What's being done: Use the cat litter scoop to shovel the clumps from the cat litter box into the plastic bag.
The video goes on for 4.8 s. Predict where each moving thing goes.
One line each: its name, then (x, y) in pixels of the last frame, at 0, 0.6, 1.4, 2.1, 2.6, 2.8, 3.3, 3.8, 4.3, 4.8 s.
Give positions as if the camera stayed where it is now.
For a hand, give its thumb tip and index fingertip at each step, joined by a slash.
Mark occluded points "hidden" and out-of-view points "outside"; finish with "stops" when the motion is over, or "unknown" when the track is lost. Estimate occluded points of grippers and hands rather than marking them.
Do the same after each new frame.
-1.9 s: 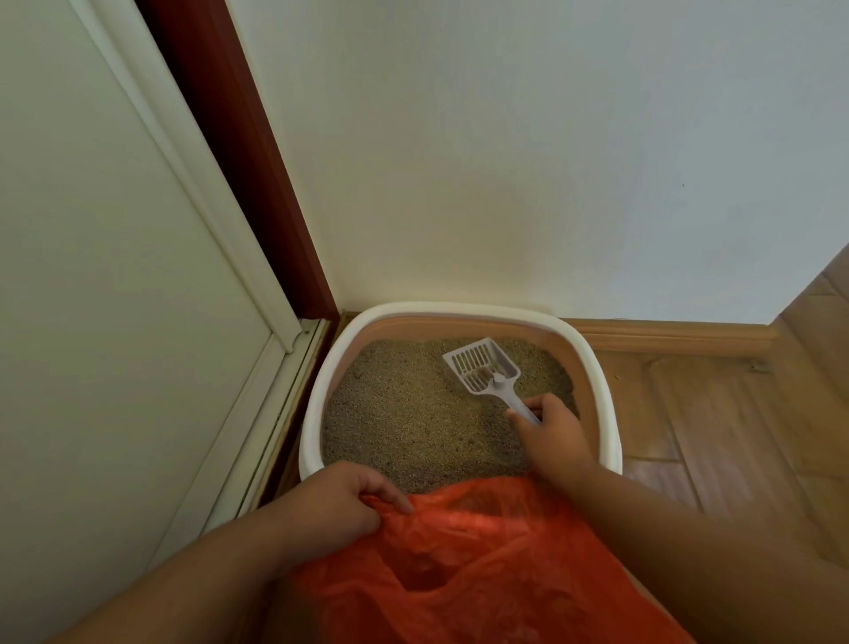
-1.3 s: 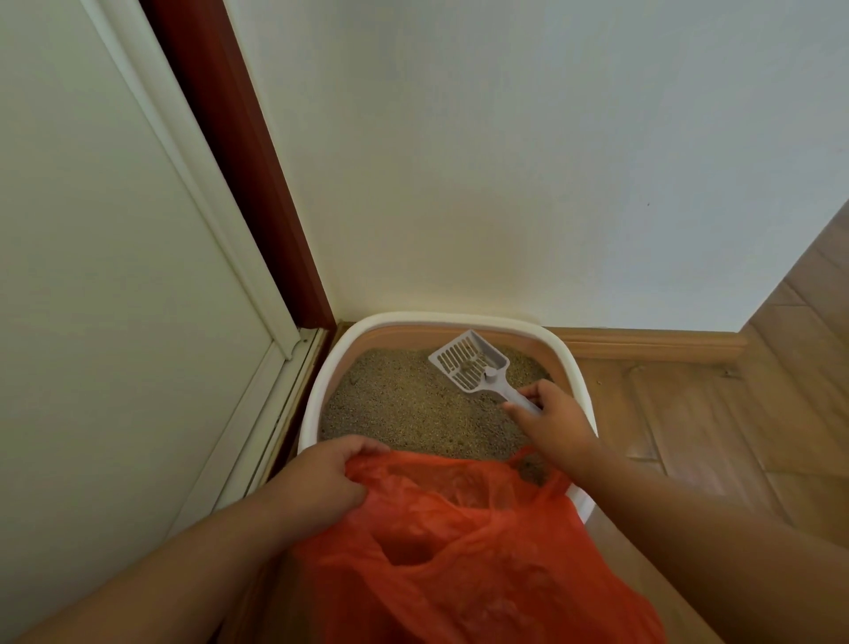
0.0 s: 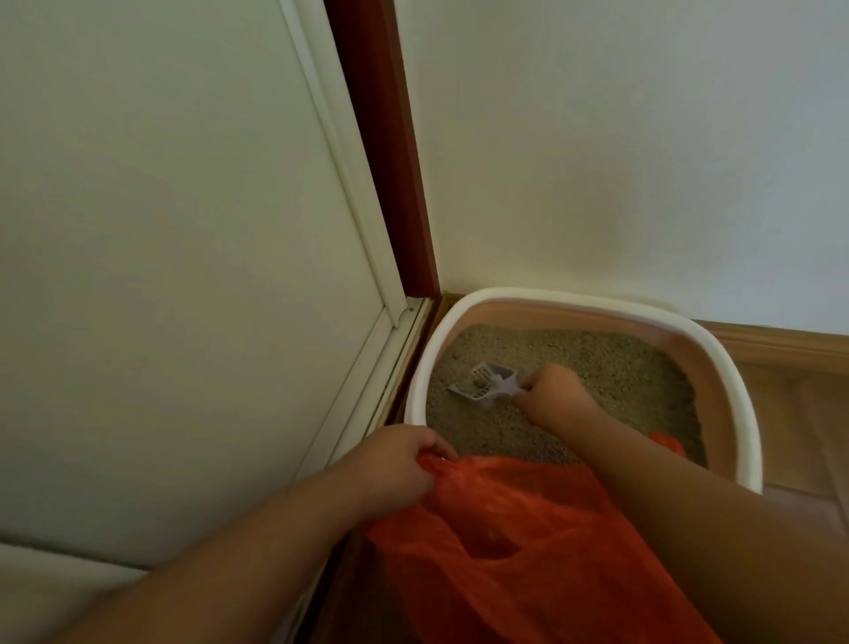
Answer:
gray slotted litter scoop: (497, 385) (489, 363) (496, 349) (523, 356) (510, 354) (500, 350) (495, 346) (548, 345) (615, 389) (637, 449)
red plastic bag: (531, 555) (517, 525) (524, 517) (549, 524) (541, 529) (517, 528) (516, 518) (583, 547) (613, 602) (634, 629)
left hand: (425, 477)/(460, 454) (428, 478)/(465, 455) (423, 491)/(462, 469) (440, 465)/(473, 447) (442, 466)/(471, 446) (433, 467)/(462, 449) (434, 466)/(467, 446) (471, 484)/(505, 448) (491, 502)/(524, 472) (497, 496)/(528, 455)
right hand: (515, 393)/(522, 405) (514, 377)/(511, 373) (525, 370)/(524, 361) (557, 376)/(551, 367) (537, 373)/(531, 375) (522, 368)/(516, 373) (516, 377)/(516, 365) (580, 379)/(588, 366) (670, 422)/(670, 403) (723, 478)/(703, 446)

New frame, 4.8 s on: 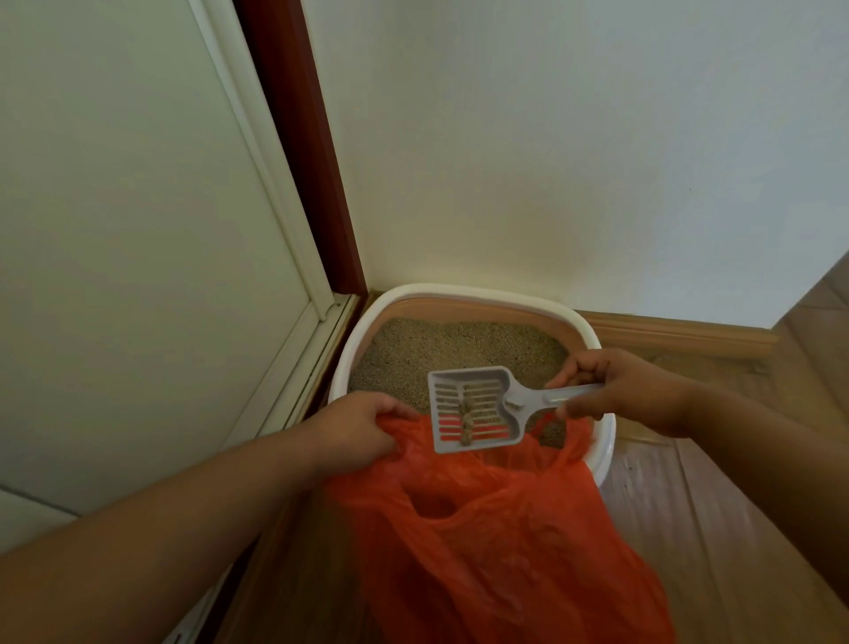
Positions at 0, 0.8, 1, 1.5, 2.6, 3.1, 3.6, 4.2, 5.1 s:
gray slotted litter scoop: (509, 404) (500, 463) (492, 454) (510, 364) (547, 432) (546, 435) (533, 432) stops
red plastic bag: (497, 538) (505, 542) (505, 542) (492, 551) (478, 548) (482, 543) (481, 536) (488, 534) (506, 410)
left hand: (396, 447)/(423, 414) (393, 444)/(426, 413) (385, 444)/(422, 415) (368, 495)/(405, 515) (366, 497)/(388, 521) (373, 482)/(401, 500) (383, 461)/(411, 474) (381, 446)/(416, 447) (398, 318)/(444, 252)
right hand: (567, 419)/(556, 397) (537, 436)/(506, 438) (528, 428)/(499, 430) (555, 373)/(547, 353) (597, 441)/(585, 429) (587, 448)/(580, 425) (512, 421)/(508, 420) (535, 425)/(529, 398) (560, 308)/(569, 336)

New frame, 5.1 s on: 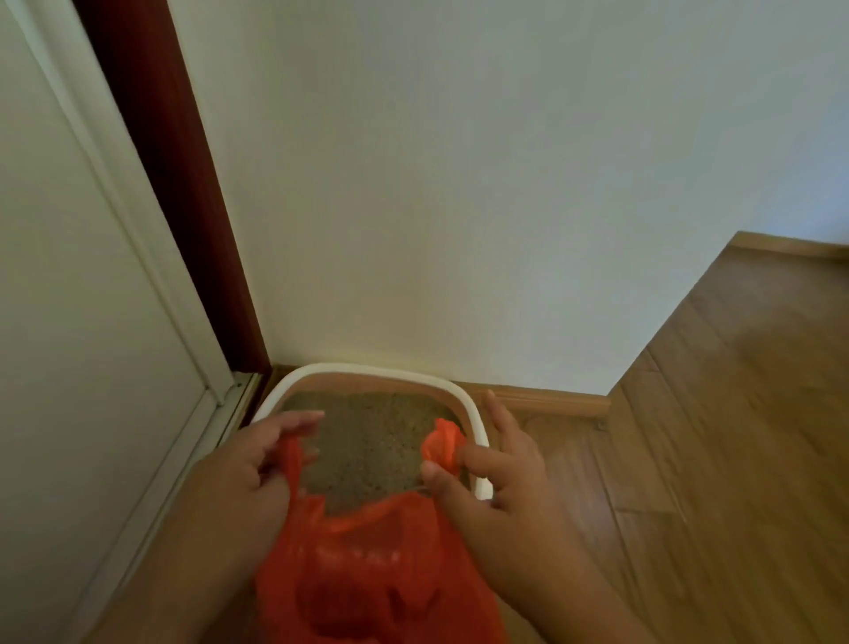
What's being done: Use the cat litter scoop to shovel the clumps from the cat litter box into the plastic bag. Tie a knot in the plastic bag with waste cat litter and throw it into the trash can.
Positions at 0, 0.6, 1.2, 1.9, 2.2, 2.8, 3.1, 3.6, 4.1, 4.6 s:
red plastic bag: (375, 568) (380, 572) (379, 600) (386, 604) (387, 612) (382, 596) (382, 613) (375, 596) (386, 556) (391, 603)
left hand: (291, 474)/(330, 425) (290, 407)/(342, 453) (271, 384)/(288, 468) (358, 434)/(363, 403) (409, 500)/(394, 406) (381, 439)/(386, 446) (415, 489)/(391, 425) (375, 453)/(334, 453) (277, 434)/(296, 398) (255, 403)/(285, 443)
right hand: (418, 479)/(426, 495) (393, 438)/(376, 390) (440, 431)/(406, 433) (375, 454)/(379, 400) (401, 421)/(378, 450) (463, 391)/(423, 382) (376, 475)/(389, 374) (381, 427)/(346, 452) (473, 381)/(433, 389) (455, 406)/(454, 427)

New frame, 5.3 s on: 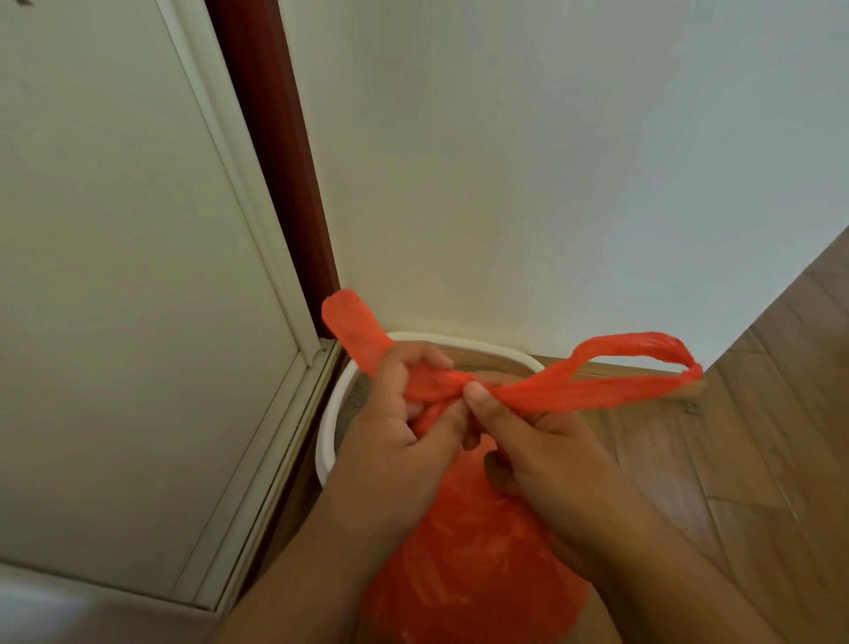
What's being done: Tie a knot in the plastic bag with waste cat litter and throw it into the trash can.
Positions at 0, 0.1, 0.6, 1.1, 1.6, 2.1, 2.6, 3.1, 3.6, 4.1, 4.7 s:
red plastic bag: (471, 544) (472, 525) (479, 539) (459, 535) (447, 526) (451, 528) (456, 492) (464, 446) (452, 437) (467, 460) (440, 457)
left hand: (479, 396)/(453, 360) (480, 396)/(412, 365) (472, 401)/(486, 393) (447, 394)/(444, 391) (434, 378)/(433, 381) (423, 378)/(433, 374) (407, 361)/(431, 357) (325, 360)/(343, 351) (372, 384)/(393, 353) (381, 351)/(421, 369) (354, 349)/(389, 363)
right hand: (470, 382)/(454, 415) (484, 368)/(469, 402) (485, 362)/(447, 386) (450, 399)/(476, 411) (454, 440)/(453, 398) (438, 426)/(428, 411) (507, 340)/(486, 387) (556, 360)/(588, 397) (525, 377)/(521, 356) (491, 371)/(477, 331) (531, 368)/(502, 347)

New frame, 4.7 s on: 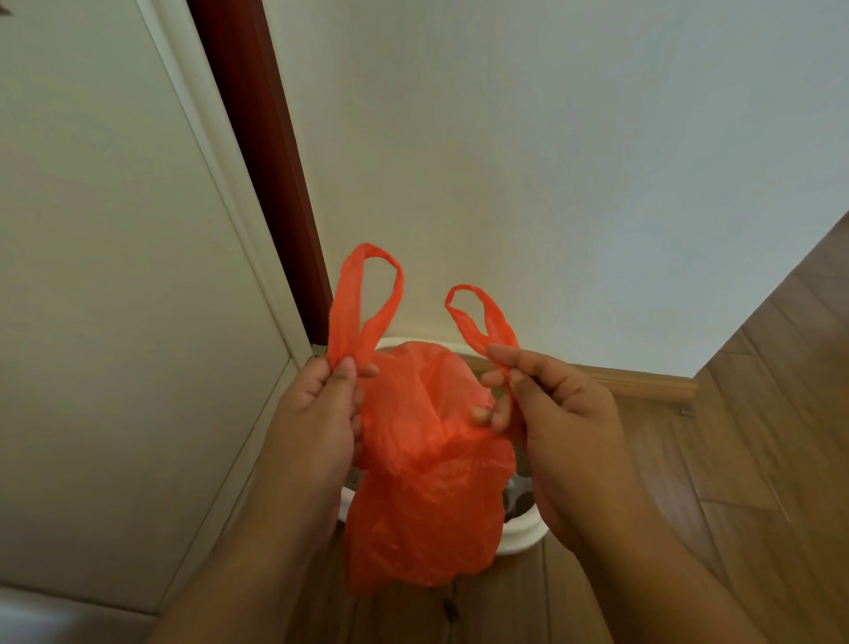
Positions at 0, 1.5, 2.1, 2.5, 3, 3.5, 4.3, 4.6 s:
red plastic bag: (427, 465) (469, 509) (452, 498) (459, 496) (455, 496) (456, 503) (424, 445) (424, 458)
left hand: (340, 357)/(376, 370) (435, 379)/(456, 384) (421, 407)/(439, 389) (457, 420)/(451, 385) (436, 409)/(450, 398) (437, 432)/(450, 401) (313, 385)/(305, 374) (355, 370)/(335, 370)
right hand: (519, 373)/(488, 354) (463, 386)/(454, 413) (453, 394)/(428, 394) (448, 421)/(446, 390) (450, 392)/(428, 386) (479, 373)/(448, 365) (556, 361)/(531, 373) (507, 363)/(504, 337)

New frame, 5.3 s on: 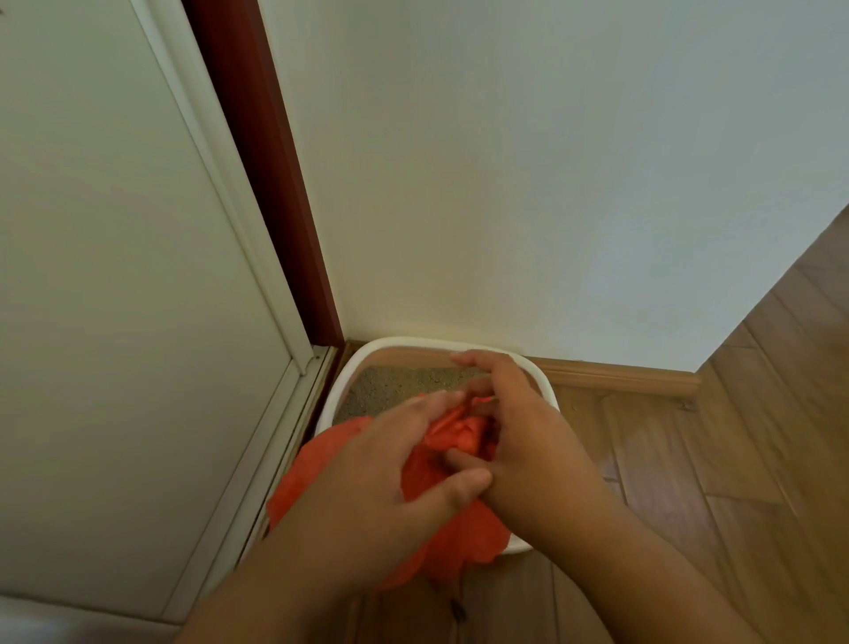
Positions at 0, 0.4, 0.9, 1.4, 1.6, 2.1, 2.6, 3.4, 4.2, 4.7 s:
red plastic bag: (431, 485) (436, 519) (457, 516) (471, 556) (473, 534) (465, 484) (479, 508) (457, 461) hidden hidden
left hand: (493, 473)/(477, 387) (456, 456)/(456, 406) (478, 462)/(442, 405) (423, 463)/(445, 461) (436, 444)/(465, 427) (446, 428)/(468, 406) (462, 431)/(469, 408) (409, 349)/(422, 343) unknown
right hand: (445, 449)/(446, 357) (435, 445)/(428, 381) (449, 424)/(414, 373) (439, 481)/(435, 456) (423, 434)/(458, 447) (458, 401)/(457, 395) (470, 389)/(520, 440) (442, 343)/(448, 363) unknown

